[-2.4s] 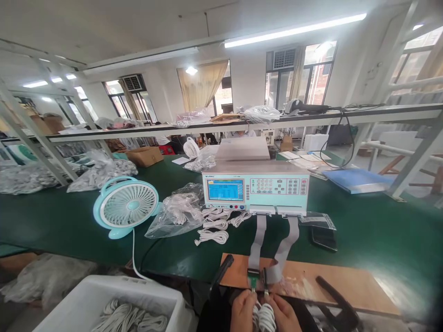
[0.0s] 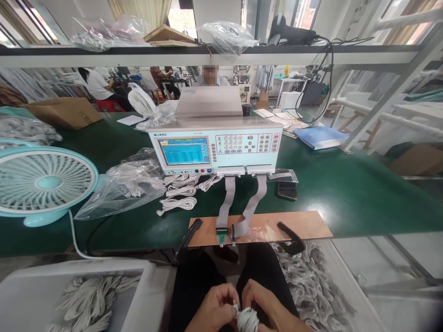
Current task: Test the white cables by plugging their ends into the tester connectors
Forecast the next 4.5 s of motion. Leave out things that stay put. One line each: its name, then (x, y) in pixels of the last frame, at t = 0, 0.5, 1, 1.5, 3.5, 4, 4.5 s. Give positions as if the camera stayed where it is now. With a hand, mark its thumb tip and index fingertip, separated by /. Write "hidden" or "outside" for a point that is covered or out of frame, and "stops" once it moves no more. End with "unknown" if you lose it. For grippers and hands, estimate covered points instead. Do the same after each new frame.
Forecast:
coiled white cable: (247, 320) (236, 294) (234, 272) (229, 268) hidden (223, 266) (225, 268)
left hand: (235, 315)/(237, 311) (230, 279)/(233, 281) (228, 258)/(230, 258) (223, 254)/(229, 260) (107, 321)/(109, 317) unknown
right hand: (251, 329)/(249, 320) (238, 273)/(238, 279) (233, 251)/(232, 259) (231, 249)/(229, 255) unknown

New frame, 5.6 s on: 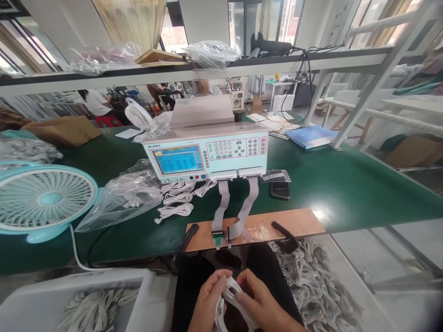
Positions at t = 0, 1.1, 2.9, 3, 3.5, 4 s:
coiled white cable: (233, 297) (234, 314) (234, 288) (231, 276) (228, 271) (228, 267)
coiled white cable: (220, 316) hidden hidden hidden (215, 296) hidden
left hand: (227, 276)/(231, 276) (229, 283)/(232, 294) (227, 274)/(228, 282) (225, 268)/(227, 275) (224, 260)/(227, 261) (220, 258)/(222, 270)
right hand: (239, 299)/(237, 293) (239, 288)/(237, 275) (231, 262)/(234, 273) (228, 254)/(233, 264) (225, 252)/(227, 259) (224, 248)/(226, 256)

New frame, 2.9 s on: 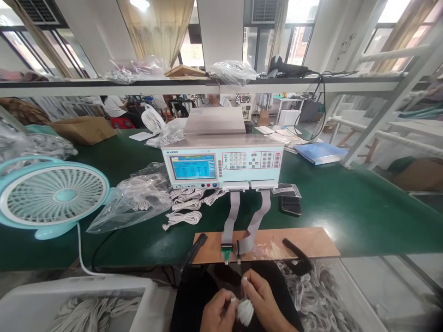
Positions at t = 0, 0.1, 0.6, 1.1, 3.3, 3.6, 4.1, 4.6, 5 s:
coiled white cable: (245, 311) (242, 297) (239, 291) (239, 286) (238, 284) (286, 315) hidden hidden hidden
coiled white cable: hidden hidden (224, 318) hidden hidden (233, 329) (242, 331) outside outside
left hand: (237, 294)/(237, 303) (236, 286)/(236, 295) (234, 277)/(236, 279) (231, 275)/(232, 289) (232, 264)/(233, 277) (231, 279)/(237, 293) (246, 298)/(244, 303) outside (240, 322)/outside
right hand: (243, 280)/(246, 294) (240, 271)/(244, 283) (236, 268)/(237, 276) (236, 264)/(236, 273) (236, 271)/(237, 279) (274, 287)/(283, 298) outside outside outside

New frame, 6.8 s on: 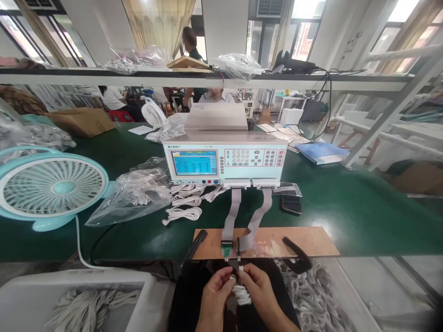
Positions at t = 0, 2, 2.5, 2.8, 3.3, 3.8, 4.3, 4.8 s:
coiled white cable: (242, 294) hidden hidden (229, 288) (239, 285) (281, 312) hidden hidden
coiled white cable: hidden hidden hidden hidden (221, 295) (241, 320) (268, 313) (266, 316)
coiled white cable: hidden hidden hidden hidden (211, 314) outside outside (235, 319)
left hand: (236, 277)/(233, 270) outside (126, 319)/(125, 318) unknown

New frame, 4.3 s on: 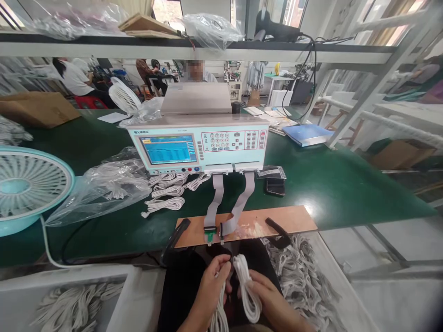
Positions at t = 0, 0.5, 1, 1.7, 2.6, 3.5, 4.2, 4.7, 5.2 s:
coiled white cable: (247, 289) (246, 291) (230, 322) outside (218, 295) (220, 269) (216, 268) (218, 254) (217, 265)
coiled white cable: (219, 312) (216, 298) hidden hidden hidden hidden hidden hidden hidden
left hand: (232, 262)/(233, 261) (232, 283)/(233, 265) (234, 306)/(240, 308) (219, 328)/(227, 324) (218, 272)/(216, 287) unknown
right hand: (246, 283)/(237, 282) (246, 287)/(236, 293) (236, 329)/(238, 327) outside/(232, 320) (228, 284)/(226, 286) (219, 244)/(218, 254) (217, 248)/(214, 250) unknown

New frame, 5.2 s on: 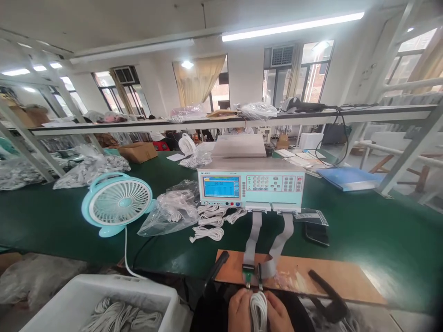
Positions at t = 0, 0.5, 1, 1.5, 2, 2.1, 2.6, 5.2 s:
coiled white cable: hidden outside outside outside (261, 324) (261, 323) (261, 321) (256, 320)
left hand: (254, 288)/(259, 300) (257, 295)/(263, 318) outside (253, 322)/outside (254, 300)/(255, 308) (254, 300)/(255, 302) (248, 295)/(250, 315) (198, 308)/(200, 315)
right hand: (258, 300)/(260, 310) outside outside outside (260, 292)/(258, 304) (259, 291)/(257, 302) (259, 288)/(258, 299) (256, 289)/(253, 296)

